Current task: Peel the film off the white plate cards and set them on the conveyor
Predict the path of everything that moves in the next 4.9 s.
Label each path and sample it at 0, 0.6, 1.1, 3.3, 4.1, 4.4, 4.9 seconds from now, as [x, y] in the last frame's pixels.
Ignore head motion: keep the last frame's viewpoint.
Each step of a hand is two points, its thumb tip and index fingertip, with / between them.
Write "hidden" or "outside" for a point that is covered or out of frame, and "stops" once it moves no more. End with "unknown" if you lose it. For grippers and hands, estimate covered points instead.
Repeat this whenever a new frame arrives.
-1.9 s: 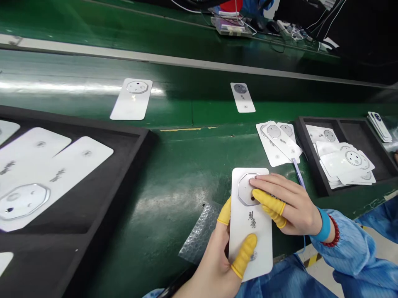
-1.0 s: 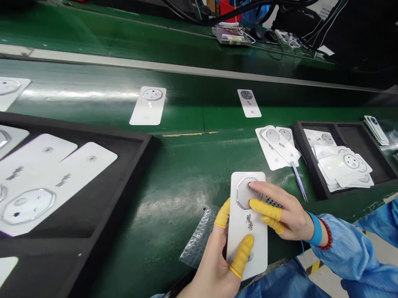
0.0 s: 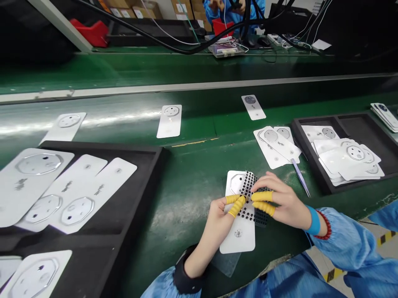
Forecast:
white plate card: [238, 212] [238, 212] [229, 205] hidden [323, 134] stops
white plate card: [253, 107] [253, 107] [253, 107] [272, 104] [203, 191] [238, 215] [238, 215]
clear sheet of black dot stickers: [254, 199] [251, 194] [262, 194] [264, 195] [264, 192] [251, 191] [244, 200]
left hand: [253, 202]/[250, 205] [249, 199]/[247, 208] [233, 203]/[227, 186] [220, 196]/[217, 182] [218, 193]/[219, 183] [246, 200]/[244, 211] [246, 202]/[242, 215]
right hand: [257, 203]/[253, 202] [252, 201]/[246, 208] [265, 189]/[263, 192] [272, 106]/[276, 105] [264, 206]/[259, 195] [262, 210]/[253, 203] [249, 208]/[246, 217]

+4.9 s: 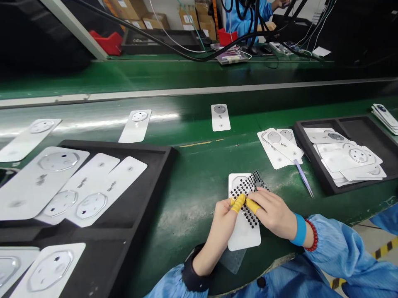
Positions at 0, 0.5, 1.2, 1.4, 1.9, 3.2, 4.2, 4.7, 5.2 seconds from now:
white plate card: [243, 212] [243, 212] [244, 203] [244, 202] [245, 202] [242, 213] [242, 213] [223, 200] [245, 208]
clear sheet of black dot stickers: [249, 197] [251, 198] [266, 193] [266, 193] [266, 193] [254, 195] [249, 195] [251, 192] [267, 199]
left hand: [251, 199]/[246, 212] [251, 199]/[247, 208] [249, 212]/[236, 188] [247, 214]/[246, 202] [248, 217]/[228, 190] [255, 202]/[255, 205] [243, 206]/[242, 213] [228, 195]/[219, 179] [245, 216]/[243, 196]
right hand: [253, 205]/[250, 214] [254, 210]/[248, 213] [251, 194]/[250, 194] [250, 197]/[249, 196] [248, 204]/[261, 179] [267, 209]/[260, 198] [250, 205]/[244, 212] [267, 190]/[263, 193] [244, 196]/[243, 197]

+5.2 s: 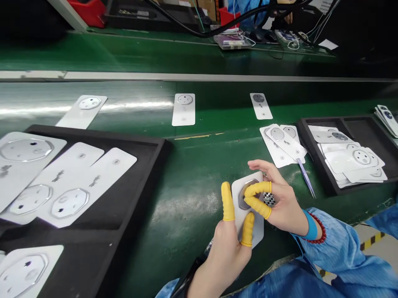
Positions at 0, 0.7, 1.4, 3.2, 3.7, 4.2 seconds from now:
white plate card: [248, 210] [255, 218] [256, 218] hidden hidden [329, 134]
white plate card: [261, 106] [261, 106] [261, 106] [281, 103] [285, 98] [204, 189]
left hand: [247, 218]/[244, 197] [253, 226]/[253, 197] [253, 234]/[254, 209] unknown
right hand: [247, 198]/[248, 200] [248, 213]/[258, 179] [250, 207]/[257, 182] [295, 105]/[300, 104] [282, 95]/[284, 96] [263, 207]/[260, 191]

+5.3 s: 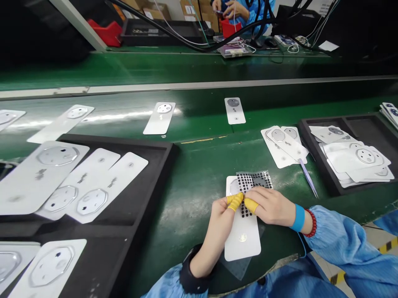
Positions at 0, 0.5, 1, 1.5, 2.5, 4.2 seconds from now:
white plate card: [242, 219] [242, 209] [248, 213] [251, 215] [246, 216] [250, 217]
clear sheet of black dot stickers: [253, 190] [267, 190] [267, 190] [267, 190] [252, 197] [271, 192]
left hand: [246, 198]/[245, 208] [249, 211]/[232, 181] [249, 220]/[239, 191] [250, 223]/[253, 214] [257, 204]/[253, 202] [249, 219]/[249, 216]
right hand: [251, 204]/[250, 207] [259, 194]/[259, 194] [251, 200]/[256, 195] [254, 200]/[256, 169] [259, 197]/[254, 196] [250, 196]/[249, 188]

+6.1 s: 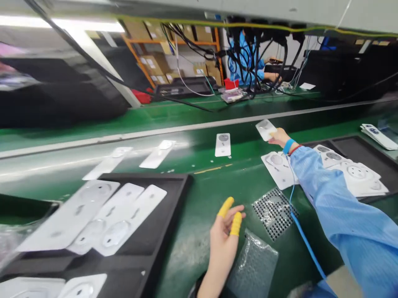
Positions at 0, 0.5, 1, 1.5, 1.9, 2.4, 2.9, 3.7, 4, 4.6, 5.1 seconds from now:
white plate card: hidden [232, 220] [254, 224] [254, 224] [254, 224] [254, 224] [235, 214] [244, 218] [241, 215] [236, 215] [241, 220]
clear sheet of black dot stickers: [274, 213] [274, 208] [258, 216] [261, 217] [262, 214] [260, 215] [269, 213] [270, 217] stops
left hand: [239, 214]/[231, 201] [234, 212]/[232, 206] [252, 214]/[254, 226] [257, 216]/[258, 224] [254, 216]/[256, 224] [252, 215]/[256, 222] [238, 211]/[239, 209] [252, 229]/[226, 201] [253, 236]/[230, 205] [251, 234]/[230, 202] [257, 242]/[236, 205]

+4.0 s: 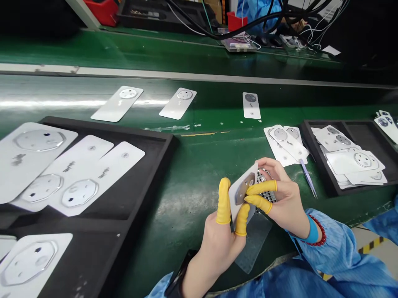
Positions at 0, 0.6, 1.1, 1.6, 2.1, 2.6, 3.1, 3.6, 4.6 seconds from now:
white plate card: [244, 199] [239, 200] [246, 208] [246, 213] [242, 211] [248, 215] [241, 225] [231, 220] [227, 233]
white plate card: [251, 105] [251, 105] [251, 105] [251, 105] [251, 105] [251, 105] [251, 105] [276, 100] [281, 103]
left hand: [246, 212]/[223, 178] [245, 210]/[224, 175] [251, 220]/[232, 179] [256, 219]/[254, 197] [254, 216]/[237, 176] [256, 216]/[252, 196] [241, 193]/[221, 181] [229, 188]/[215, 175] [232, 186]/[220, 172]
right hand: [248, 196]/[247, 197] [251, 196]/[253, 189] [251, 207]/[252, 172] [254, 203]/[252, 172] [254, 204]/[250, 172] [251, 201]/[249, 177] [265, 121]/[269, 111] [273, 108]/[277, 108] [280, 111]/[283, 109]

